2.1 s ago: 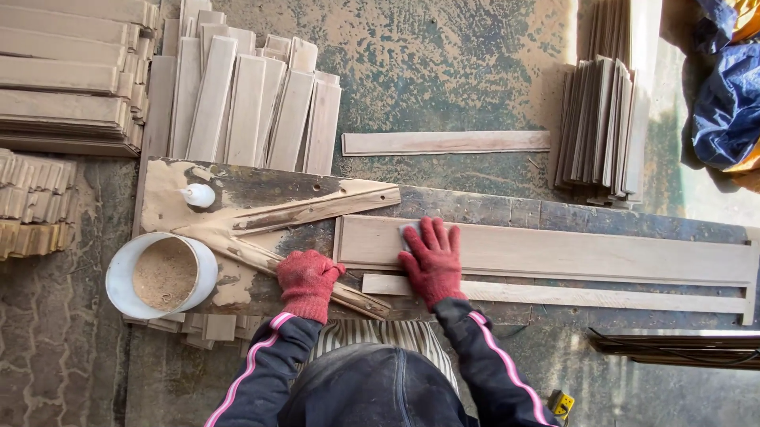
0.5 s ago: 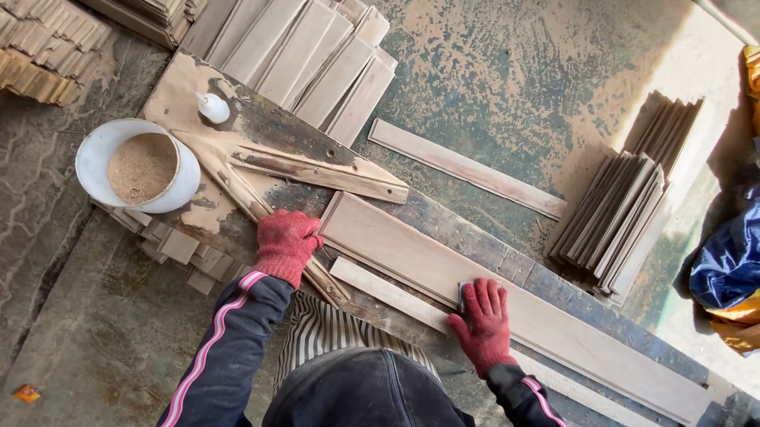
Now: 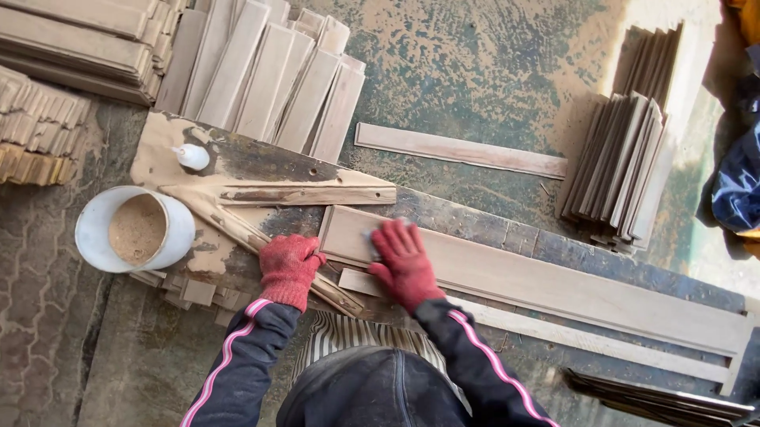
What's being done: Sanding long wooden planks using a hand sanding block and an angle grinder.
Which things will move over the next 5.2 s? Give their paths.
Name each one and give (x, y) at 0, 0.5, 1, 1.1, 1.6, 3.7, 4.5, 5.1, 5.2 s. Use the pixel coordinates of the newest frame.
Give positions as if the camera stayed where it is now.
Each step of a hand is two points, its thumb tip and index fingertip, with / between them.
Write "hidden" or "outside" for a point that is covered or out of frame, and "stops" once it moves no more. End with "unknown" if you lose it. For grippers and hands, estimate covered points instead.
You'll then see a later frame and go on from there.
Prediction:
long wide wooden plank: (528, 282) (530, 282) (530, 272) (524, 271) (542, 287) (526, 284) (570, 313) (565, 322) (571, 326)
small pale sanding block: (392, 234) (383, 219) (545, 279) (510, 265) (603, 296) (611, 305) (563, 289) (465, 300) (442, 299)
left hand: (326, 255)/(307, 259) (323, 250)/(310, 255) (325, 248)/(314, 232) (338, 233)/(311, 220) (321, 220)/(316, 217) unknown
right hand: (371, 270)/(379, 233) (342, 250)/(368, 211) (520, 275)/(544, 266) (491, 264)/(518, 255) (594, 294)/(606, 281) (582, 312)/(601, 290) (534, 311)/(558, 276) (433, 341)/(445, 290) (417, 346)/(425, 289)

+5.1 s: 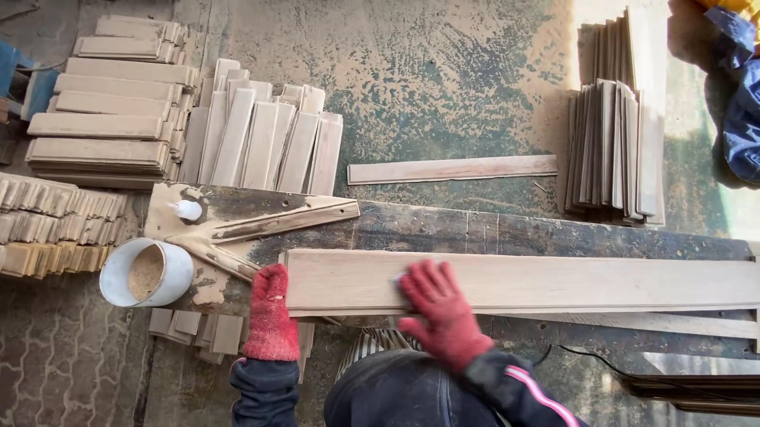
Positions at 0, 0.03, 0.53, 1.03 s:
long wide wooden plank: (517, 282) (520, 283) (508, 268) (501, 265)
small pale sanding block: (418, 281) (392, 282) (480, 254) (501, 274)
left hand: (297, 285)/(291, 281) (302, 292)/(296, 288) (229, 252)/(257, 241) (408, 295)/(400, 255)
right hand: (395, 325)/(397, 276) (376, 330)/(375, 276) (466, 270)/(471, 244) (481, 312)/(501, 259)

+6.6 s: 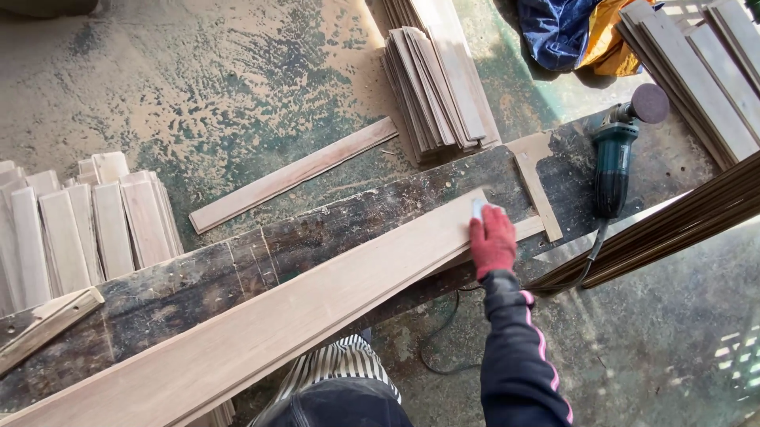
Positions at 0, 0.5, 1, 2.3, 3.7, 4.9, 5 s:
long wide wooden plank: (226, 344) (235, 346) (214, 372) (275, 339) (225, 345) (165, 380) (167, 381)
small pale sanding block: (484, 212) (481, 204) (476, 207) (326, 311) (164, 382) (134, 424) (156, 410)
right hand: (473, 220)/(486, 207) (471, 209)/(485, 199) (452, 221)/(469, 203) (316, 341)/(319, 311) outside/(142, 395) outside outside

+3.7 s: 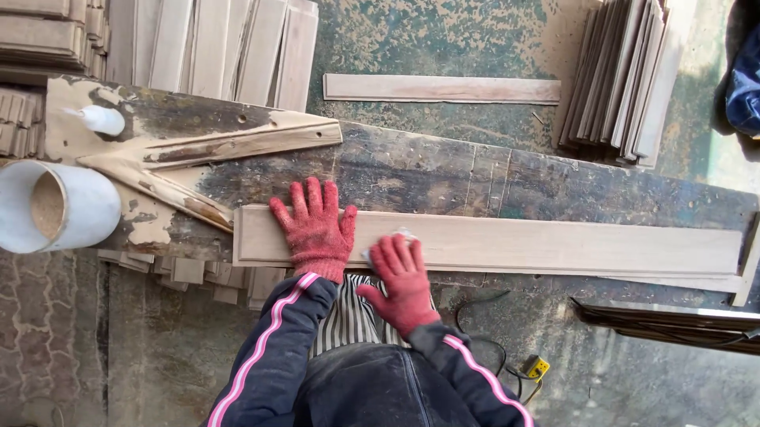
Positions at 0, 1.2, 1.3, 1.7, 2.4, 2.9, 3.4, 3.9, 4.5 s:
long wide wooden plank: (487, 244) (429, 250) (433, 252) (423, 257) (419, 252) (426, 247) (424, 249) (434, 257) (429, 249)
small pale sanding block: (393, 247) (365, 272) (386, 269) (390, 266) (397, 268) (363, 261) (356, 258) (458, 260) (376, 261)
left hand: (353, 207)/(328, 184) (327, 224)/(290, 204) (326, 223)/(288, 207) (324, 223)/(282, 208) (323, 219)/(285, 204) (324, 217)/(287, 204) (326, 216)/(286, 196) (270, 205)/(246, 194) (271, 205)/(248, 200)
right hand: (353, 292)/(370, 249) (382, 313)/(357, 287) (404, 304)/(375, 281) (397, 301)/(377, 284) (405, 302)/(383, 281) (370, 299)/(352, 278) (358, 294)/(336, 277) (456, 290)/(445, 264) (358, 297)/(363, 269)

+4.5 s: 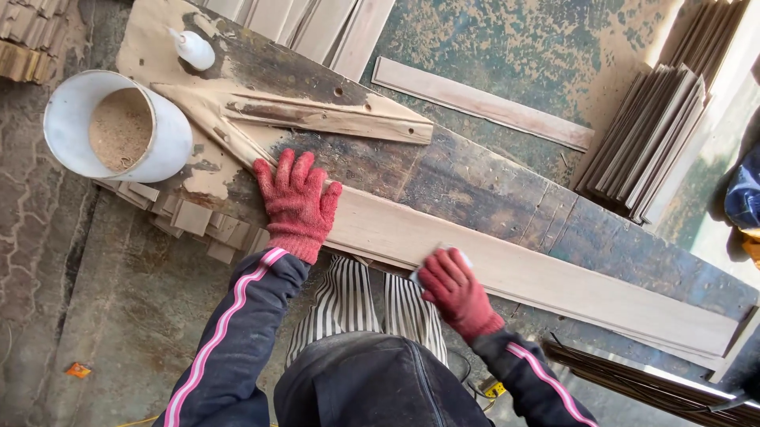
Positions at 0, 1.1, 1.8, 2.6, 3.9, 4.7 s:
long wide wooden plank: (499, 268) (526, 270) (544, 267) (521, 264) (548, 275) (525, 264)
small pale sanding block: (439, 267) (492, 278) (584, 287) (552, 287) (421, 251) (421, 220)
left hand: (343, 184)/(321, 173) (330, 183)/(320, 179) (340, 179)/(330, 175) (339, 180)/(326, 172) (329, 180)/(323, 173) (311, 168)/(305, 175)
right hand: (417, 298)/(422, 270) (476, 291)/(486, 273) (573, 287)/(582, 281) (541, 285)/(544, 279) (390, 282)/(402, 251) (400, 243)/(405, 225)

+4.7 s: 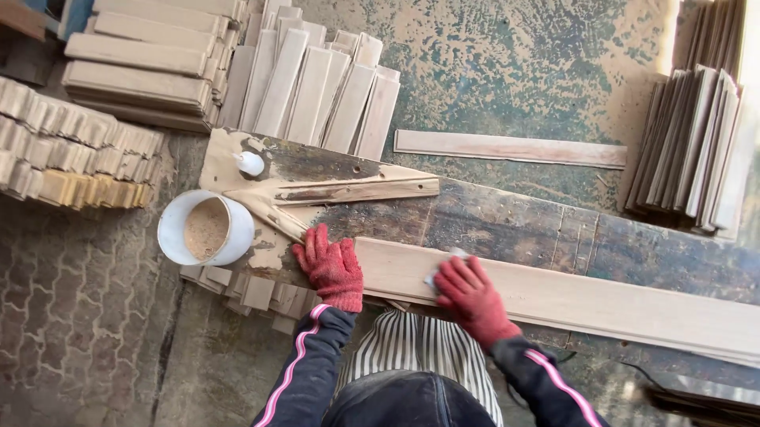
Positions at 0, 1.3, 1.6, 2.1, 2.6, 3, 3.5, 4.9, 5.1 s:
long wide wooden plank: (552, 299) (446, 298) (445, 292) (460, 290) (530, 294) (569, 299) (588, 297) (566, 301) (577, 302)
small pale sanding block: (450, 270) (355, 261) (380, 268) (378, 259) (396, 248) (596, 309) (522, 297) (488, 271) (396, 252)
left hand: (350, 241)/(346, 247) (320, 247)/(321, 257) (321, 248)/(322, 254) (325, 244)/(325, 253) (343, 238)/(340, 252) (355, 232)/(352, 242) stops
right hand: (435, 294)/(436, 277) (354, 300)/(345, 281) (379, 308)/(371, 286) (365, 288)/(369, 272) (365, 270)/(369, 253) (583, 315)/(594, 300) (496, 315)/(506, 294) (462, 271)/(464, 265) (372, 270)/(375, 258)

